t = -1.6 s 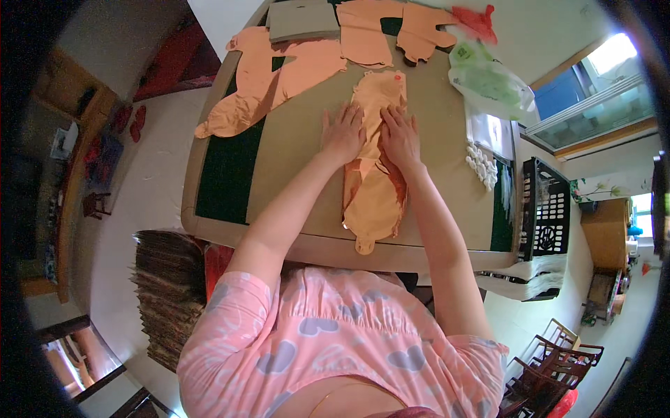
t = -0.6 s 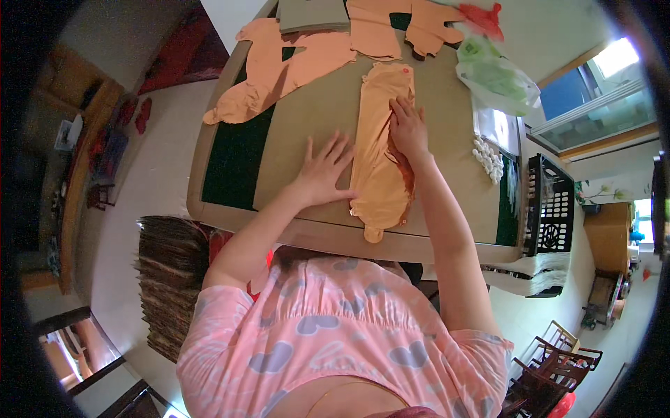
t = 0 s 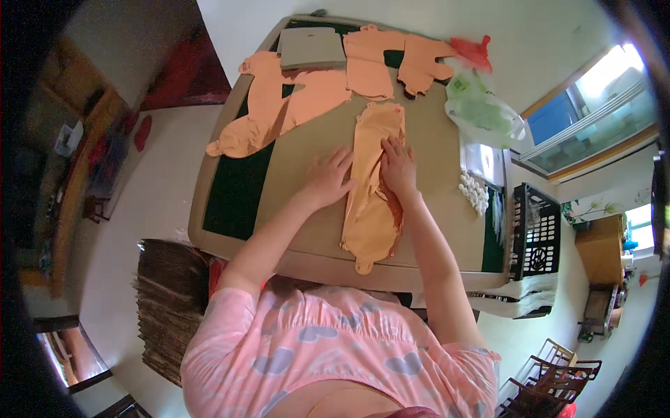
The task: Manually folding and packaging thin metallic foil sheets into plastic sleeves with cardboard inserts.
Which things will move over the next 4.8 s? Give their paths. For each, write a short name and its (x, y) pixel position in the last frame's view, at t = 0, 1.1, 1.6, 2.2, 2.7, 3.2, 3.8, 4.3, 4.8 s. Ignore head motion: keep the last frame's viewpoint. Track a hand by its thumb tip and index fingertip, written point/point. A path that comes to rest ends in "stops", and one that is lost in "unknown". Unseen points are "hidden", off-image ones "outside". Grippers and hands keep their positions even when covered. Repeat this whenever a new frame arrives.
rose-gold foil balloon sheet: (374, 185) (371, 196) (370, 198) (370, 198) (370, 198) (370, 198) (370, 198) (370, 198) (381, 140)
grey cardboard insert: (311, 46) (311, 46) (311, 46) (316, 45) (311, 47) (369, 160) (384, 189) stops
left hand: (356, 185)/(350, 155) (360, 185)/(356, 157) (334, 107)/(332, 82) (304, 72)/(305, 67) (298, 75)/(303, 67) (340, 179)/(340, 173) (374, 196)/(377, 174) (365, 196)/(368, 179) (367, 195)/(369, 178)
right hand: (386, 155)/(387, 142) (402, 127)/(398, 116) (427, 163)/(426, 155) (424, 164)/(421, 156) (424, 167)/(420, 160) (414, 156)/(417, 142) (417, 183)/(426, 166) (407, 188)/(407, 174) (402, 144)/(408, 145)

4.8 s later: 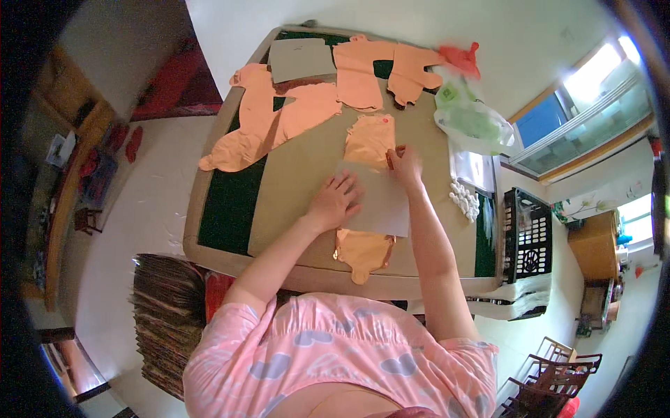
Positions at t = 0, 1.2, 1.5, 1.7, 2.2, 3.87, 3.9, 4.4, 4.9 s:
rose-gold foil balloon sheet: (370, 149) (380, 164) (366, 214) (369, 215) (363, 216) (367, 218) (367, 218) (374, 195) (371, 173)
grey cardboard insert: (372, 201) (369, 208) (395, 228) (399, 229) (399, 229) (401, 212) (400, 212) (411, 205) (377, 230)
left hand: (358, 206)/(360, 188) (355, 215)/(357, 199) (352, 215)/(357, 192) (350, 215)/(355, 191) (347, 205)/(347, 187) (349, 202)/(351, 182) (349, 202)/(351, 183) (351, 182)/(351, 164) (354, 183)/(352, 165)
right hand: (391, 153)/(397, 154) (410, 160)/(408, 159) (398, 212)/(396, 204) (402, 203)/(401, 192) (369, 196)/(368, 178) (408, 212)/(414, 213) (405, 211)/(412, 211) (441, 206)/(441, 204) (422, 226)/(424, 221)

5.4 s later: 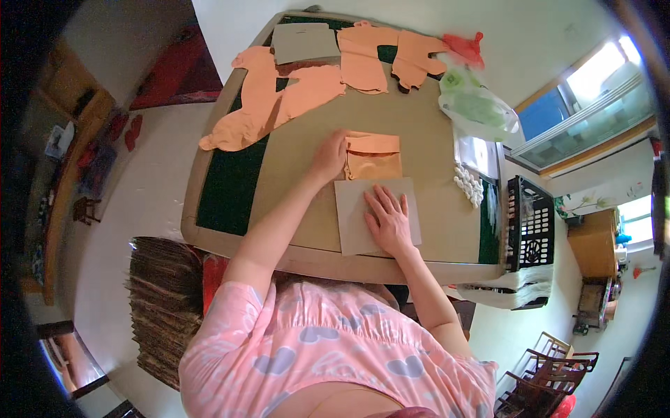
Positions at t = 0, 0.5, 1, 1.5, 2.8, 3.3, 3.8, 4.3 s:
left hand: (347, 141)/(348, 135) (348, 157)/(354, 151) (347, 177)/(358, 173) (351, 167)/(359, 160) (350, 183)/(354, 170) (348, 183)/(352, 170) (341, 156)/(334, 152) (351, 154)/(344, 154)
right hand: (369, 216)/(370, 194) (368, 217)/(369, 195) (375, 193)/(372, 183) (370, 186)/(367, 174) (368, 187)/(361, 176) stops

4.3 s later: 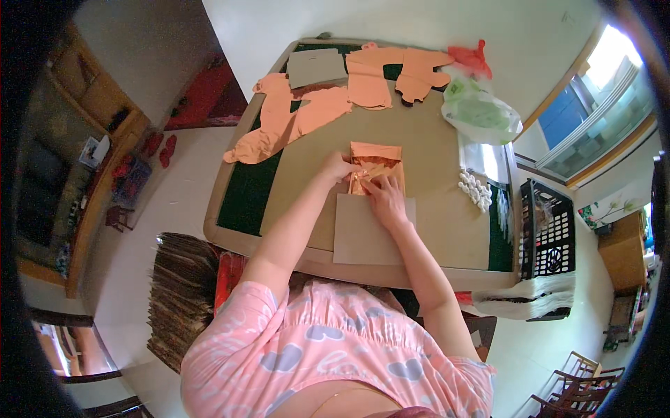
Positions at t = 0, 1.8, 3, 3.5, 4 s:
rose-gold foil balloon sheet: (376, 168) (380, 166) (380, 196) (379, 205) (376, 206)
left hand: (359, 166)/(354, 166) (365, 171)/(359, 168) (352, 199)/(355, 191) stops
right hand: (372, 193)/(365, 181) (369, 220)/(371, 200) (367, 218)/(378, 201) (398, 236)/(397, 219) (386, 230)/(385, 220)

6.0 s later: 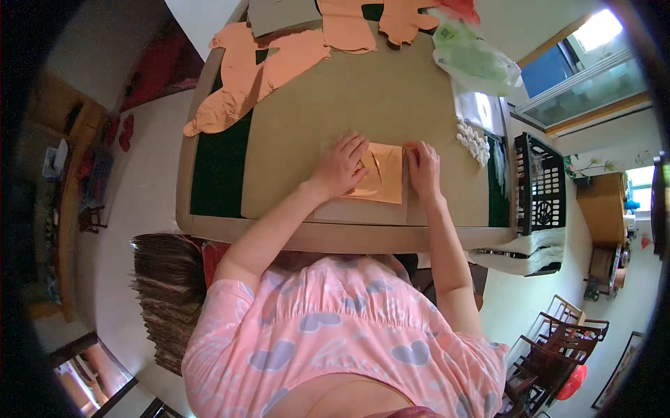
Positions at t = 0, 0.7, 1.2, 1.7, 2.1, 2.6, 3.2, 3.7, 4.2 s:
grey cardboard insert: (362, 185) (363, 187) (364, 185) (364, 209) stops
left hand: (365, 170)/(365, 142) (366, 174)/(366, 145) (370, 167)/(370, 142) (366, 252)/(377, 232) (372, 254)/(383, 237) stops
right hand: (410, 153)/(409, 147) (408, 155)/(407, 149) (409, 151)/(407, 145) (409, 150)/(407, 144) (413, 153)/(411, 146) (391, 140)/(391, 139) (391, 148)/(388, 147) (389, 150)/(384, 146) (385, 149)/(384, 147)

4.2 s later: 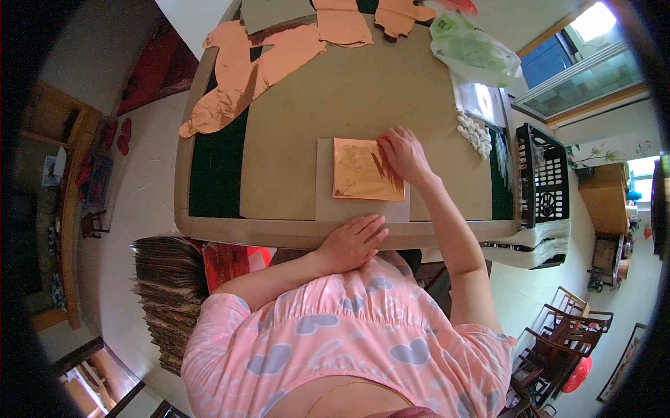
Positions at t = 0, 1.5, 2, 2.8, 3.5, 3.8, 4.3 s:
left hand: (374, 252)/(385, 231) (373, 253)/(385, 232) (376, 249)/(384, 228) (364, 182)/(355, 148) (361, 183)/(354, 150) (360, 181)/(354, 147) (333, 157)/(329, 135)
right hand: (385, 142)/(383, 140) (376, 149)/(381, 143) (376, 150)/(382, 145) (377, 151)/(382, 145) (381, 167)/(380, 145) stops

